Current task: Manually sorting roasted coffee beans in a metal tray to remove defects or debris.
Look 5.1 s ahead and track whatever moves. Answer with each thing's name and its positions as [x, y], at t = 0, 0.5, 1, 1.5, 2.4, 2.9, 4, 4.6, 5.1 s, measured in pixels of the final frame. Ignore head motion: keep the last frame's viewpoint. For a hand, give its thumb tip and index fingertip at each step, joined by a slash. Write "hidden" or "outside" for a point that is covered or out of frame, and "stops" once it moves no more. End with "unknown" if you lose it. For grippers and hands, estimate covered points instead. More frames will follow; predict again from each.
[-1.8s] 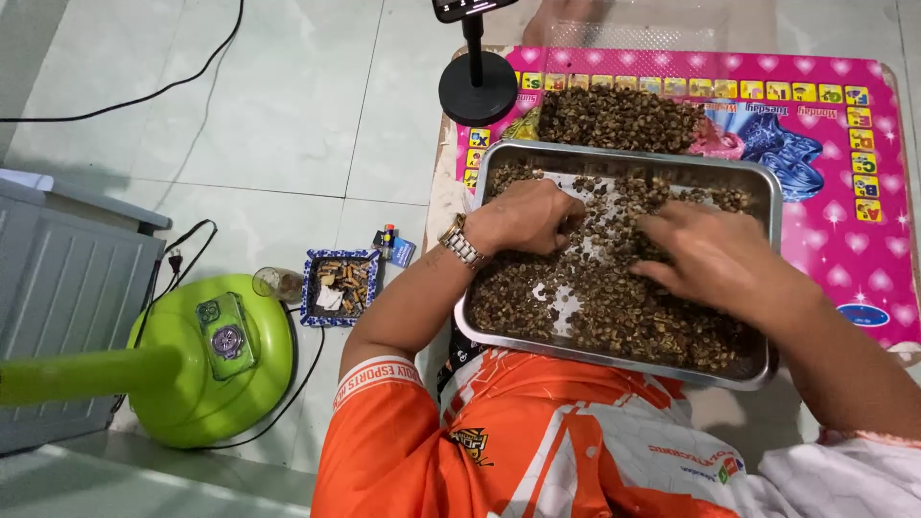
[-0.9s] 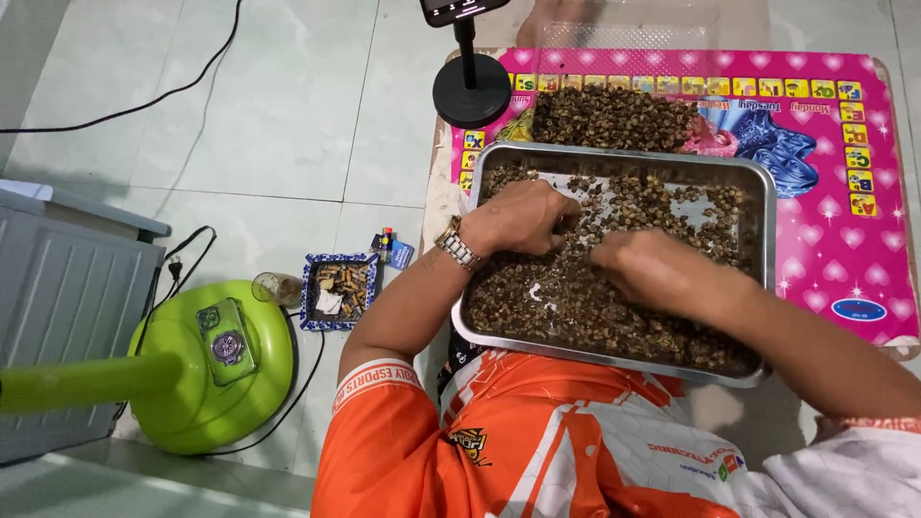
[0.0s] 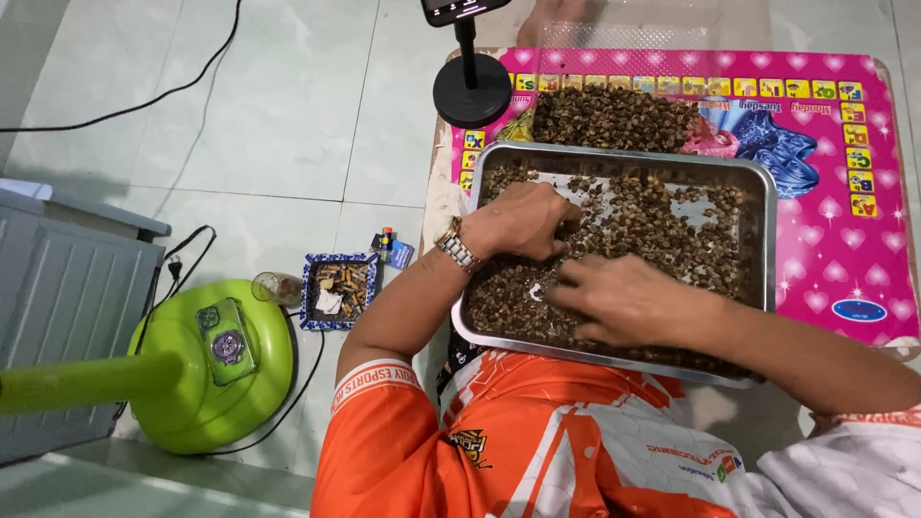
left hand: [565, 248]/[561, 231] [564, 247]/[564, 230] [563, 247]/[566, 232] [558, 243]/[563, 229] [562, 260]/[569, 246] [553, 262]/[552, 250] [548, 255]/[551, 248] [579, 243]/[586, 218] [554, 276]/[566, 269]
right hand: [578, 327]/[559, 296] [607, 286]/[584, 288] [628, 181]/[620, 177] [625, 179]/[614, 164] [585, 302]/[579, 290] [592, 270]/[591, 267] [604, 268]/[593, 265] [598, 278]/[617, 246] [613, 288]/[609, 278]

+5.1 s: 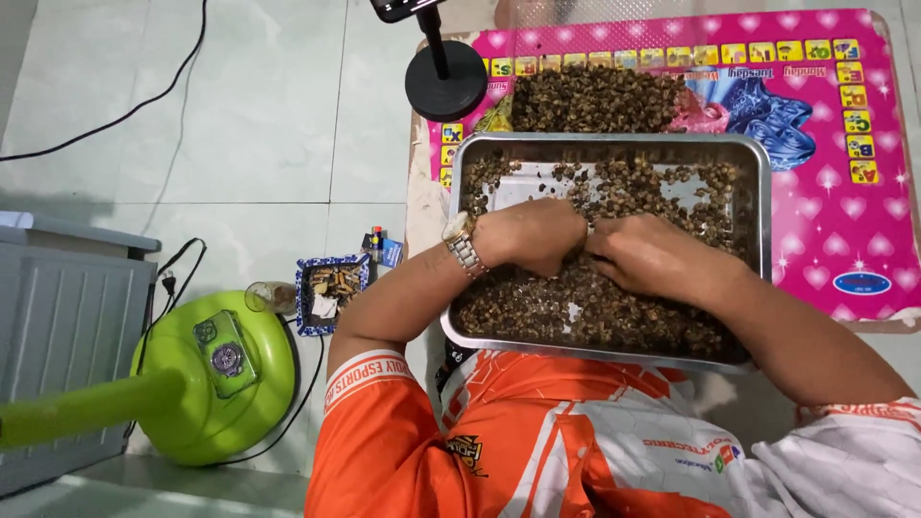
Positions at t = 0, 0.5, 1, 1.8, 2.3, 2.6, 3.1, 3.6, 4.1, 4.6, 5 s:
left hand: [542, 262]/[555, 255] [557, 234]/[561, 239] [562, 231]/[566, 231] [552, 231]/[564, 227] [554, 233]/[565, 225] [551, 230]/[569, 224] [566, 212]/[567, 204] [558, 233]/[565, 213] [563, 234]/[562, 214] [561, 228]/[575, 205] [559, 231]/[567, 216]
right hand: [602, 270]/[598, 260] [598, 250]/[597, 251] [596, 234]/[592, 230] [647, 75]/[651, 55] [641, 106]/[628, 96] [631, 105]/[629, 98] [618, 211]/[614, 187] [585, 298]/[573, 270] [606, 245]/[586, 252] [622, 98]/[610, 84] [632, 224]/[627, 198]

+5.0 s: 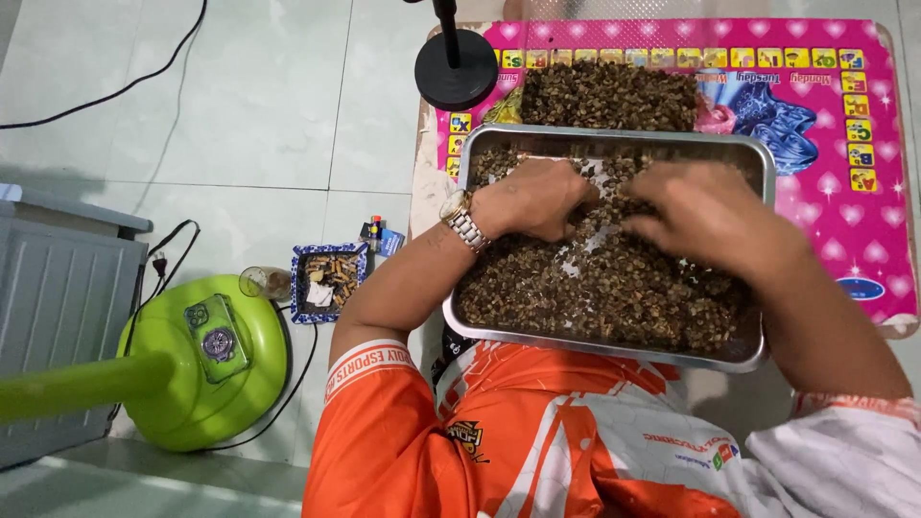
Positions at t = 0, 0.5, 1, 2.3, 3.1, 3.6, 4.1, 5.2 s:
left hand: [564, 229]/[573, 214] [572, 223]/[572, 210] [566, 225]/[563, 212] [562, 217]/[566, 214] [565, 205]/[566, 202] [571, 203]/[568, 196] [574, 200]/[571, 190] [563, 224]/[556, 208]
right hand: [639, 225]/[635, 198] [599, 287]/[583, 271] [606, 250]/[596, 246] [595, 255]/[596, 224] [577, 248]/[579, 233] [555, 302]/[554, 263] [569, 259]/[565, 258] [577, 296]/[577, 259]

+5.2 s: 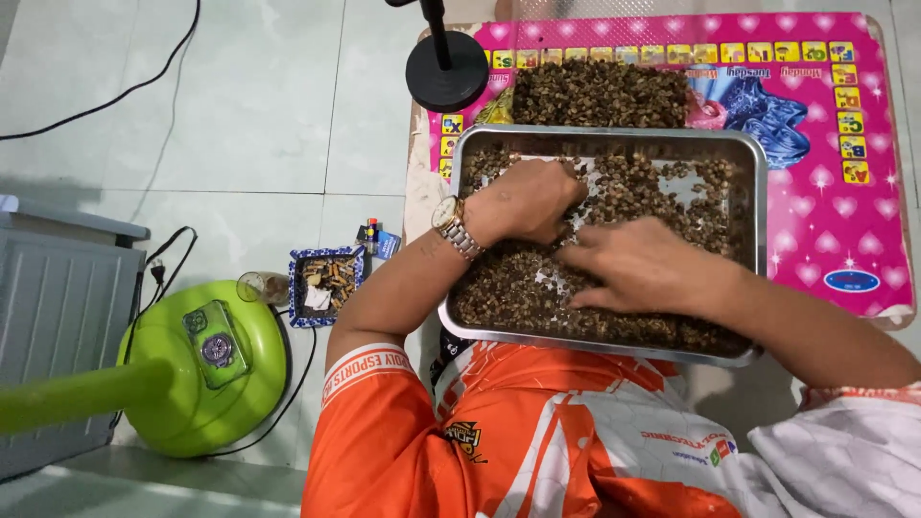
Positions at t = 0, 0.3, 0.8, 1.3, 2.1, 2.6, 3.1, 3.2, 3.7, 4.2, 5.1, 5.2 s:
left hand: [562, 225]/[555, 209] [556, 225]/[555, 211] [553, 221]/[555, 209] [554, 217]/[561, 212] [557, 223]/[554, 209] [559, 223]/[557, 208] [557, 214]/[560, 206] [557, 216]/[559, 205] [558, 209]/[553, 198] [557, 197]/[553, 185] outside outside
right hand: [575, 297]/[575, 260] [558, 294]/[551, 278] [582, 262]/[569, 267] [633, 98]/[647, 79] [592, 229]/[596, 229] [587, 236]/[595, 231] [585, 239]/[590, 232] [585, 240]/[590, 232] [577, 236]/[580, 224] [571, 233]/[574, 221] [580, 239]/[585, 224] [580, 239]/[585, 224]

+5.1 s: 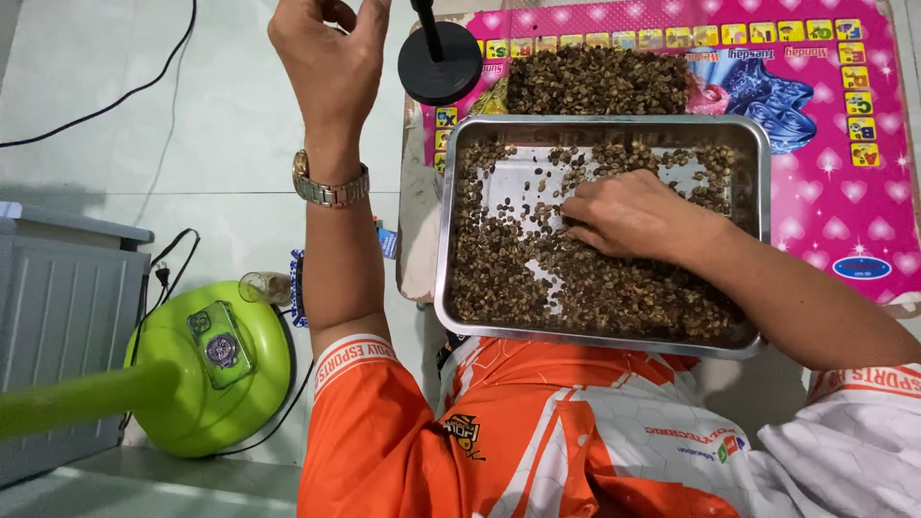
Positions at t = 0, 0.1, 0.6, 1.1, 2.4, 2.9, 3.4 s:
left hand: outside outside outside [381, 4]/outside unknown

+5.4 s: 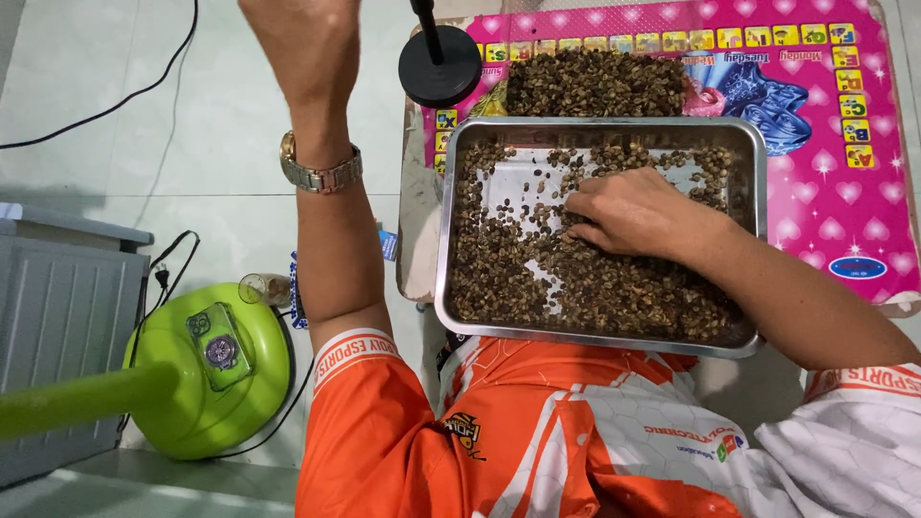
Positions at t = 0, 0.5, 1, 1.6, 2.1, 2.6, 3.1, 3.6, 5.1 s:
right hand: [580, 230]/[582, 216] [580, 225]/[579, 213] [580, 225]/[579, 213] [579, 229]/[580, 215] [580, 230]/[581, 217] [568, 233]/[583, 214] [568, 244]/[586, 217] [569, 246]/[573, 222] [583, 224]/[581, 224]

